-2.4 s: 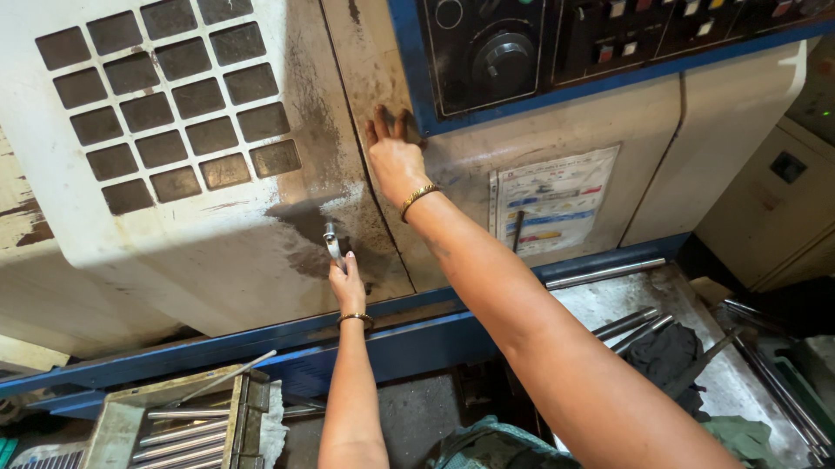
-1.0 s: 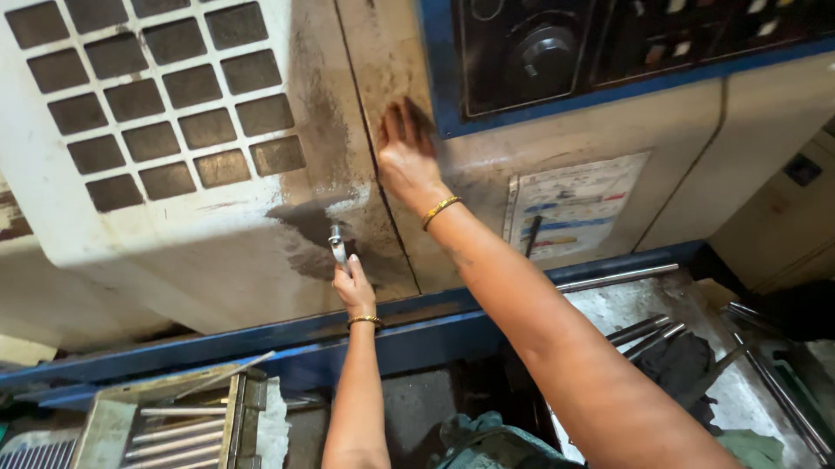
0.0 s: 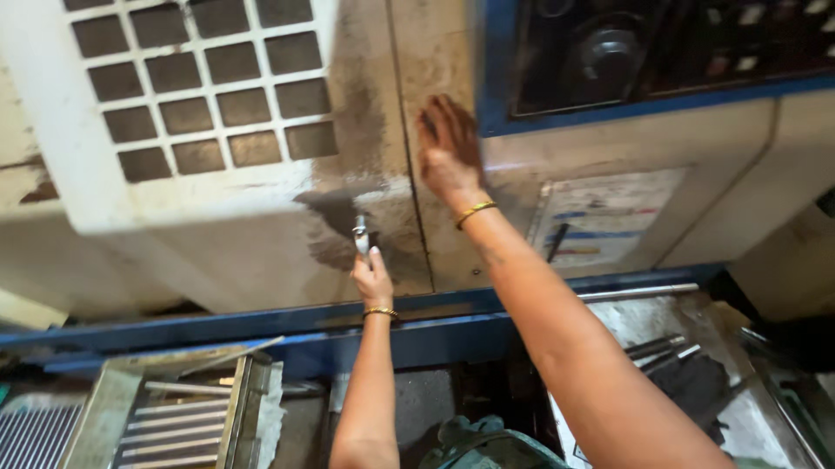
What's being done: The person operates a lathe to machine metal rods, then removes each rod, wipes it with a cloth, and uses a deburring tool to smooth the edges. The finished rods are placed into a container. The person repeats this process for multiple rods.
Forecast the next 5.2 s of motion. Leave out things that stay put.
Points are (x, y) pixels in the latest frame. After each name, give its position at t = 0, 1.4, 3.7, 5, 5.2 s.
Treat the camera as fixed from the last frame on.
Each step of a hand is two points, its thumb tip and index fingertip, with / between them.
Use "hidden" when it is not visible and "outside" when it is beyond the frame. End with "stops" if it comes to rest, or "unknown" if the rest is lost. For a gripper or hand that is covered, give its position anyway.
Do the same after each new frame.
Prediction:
white sliding lathe door with grid window: (243, 137) (237, 149) (64, 225) (44, 217) (33, 214)
left hand: (374, 247)/(371, 245) (368, 249)/(366, 249) (178, 296)/(186, 305) stops

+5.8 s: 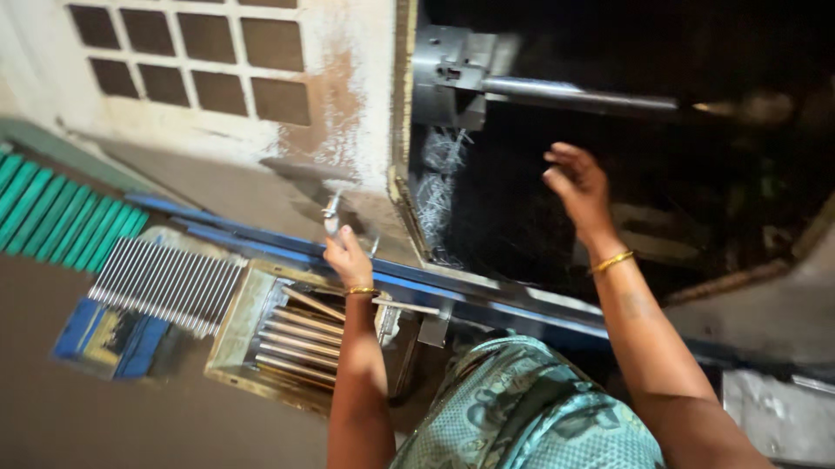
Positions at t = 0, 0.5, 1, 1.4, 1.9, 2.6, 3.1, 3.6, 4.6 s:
white sliding lathe door with grid window: (228, 104) (253, 168) (231, 160) (207, 160) (259, 172) (261, 160) (271, 126) (309, 75) (443, 216)
shiny steel rod: (581, 95) (555, 107) (565, 108) (568, 121) (548, 239) (552, 275) (580, 311) (677, 377) outside
left hand: (345, 226)/(346, 229) (336, 244)/(334, 242) (328, 246)/(324, 242) (323, 252)/(320, 248) (338, 243)/(333, 241) (344, 229)/(336, 227) (369, 208)/(368, 206) (385, 193)/(382, 189) (663, 330)/(664, 328)
right hand: (554, 169)/(559, 149) (584, 94)/(567, 103) (573, 89)/(559, 102) (590, 100)/(568, 117) (556, 194)/(538, 206) (550, 245)/(536, 255) (577, 270)/(553, 285) (671, 349)/(636, 336) outside/(832, 456)

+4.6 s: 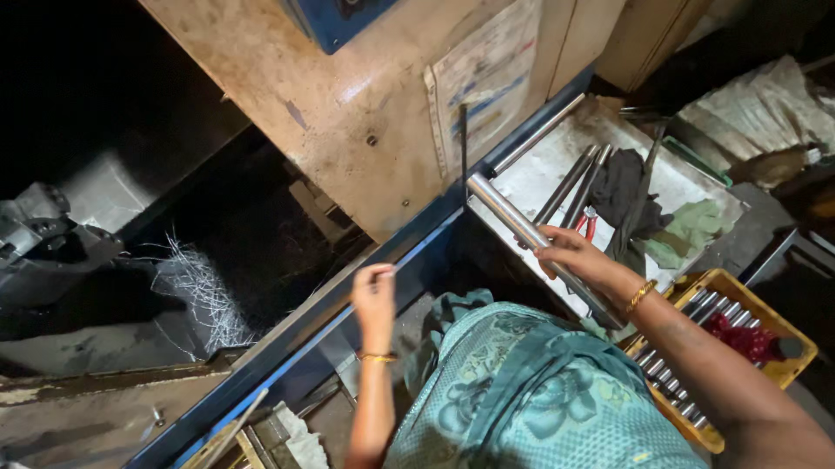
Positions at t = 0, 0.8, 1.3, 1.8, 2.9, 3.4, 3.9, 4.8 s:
shiny steel rod: (543, 250) (529, 258) (545, 253) (545, 247) (528, 189) (530, 215) stops
dark steel rod with bright tip: (565, 188) (565, 188) (565, 188) (565, 188) (565, 188) (566, 200) (548, 208) (525, 221)
left hand: (385, 272)/(385, 270) (504, 268)/(507, 245) (476, 265)/(473, 236) (415, 313)/(404, 291) (390, 352)/(370, 333) (392, 350)/(374, 332) (382, 357)/(362, 352) (347, 392)/(330, 389)
right hand: (536, 256)/(523, 243) (518, 271)/(502, 216) (526, 265)/(513, 223) (537, 253)/(543, 243) (519, 180)/(534, 189) (534, 196)/(537, 185) (528, 212)/(516, 207) (494, 240)/(491, 232)

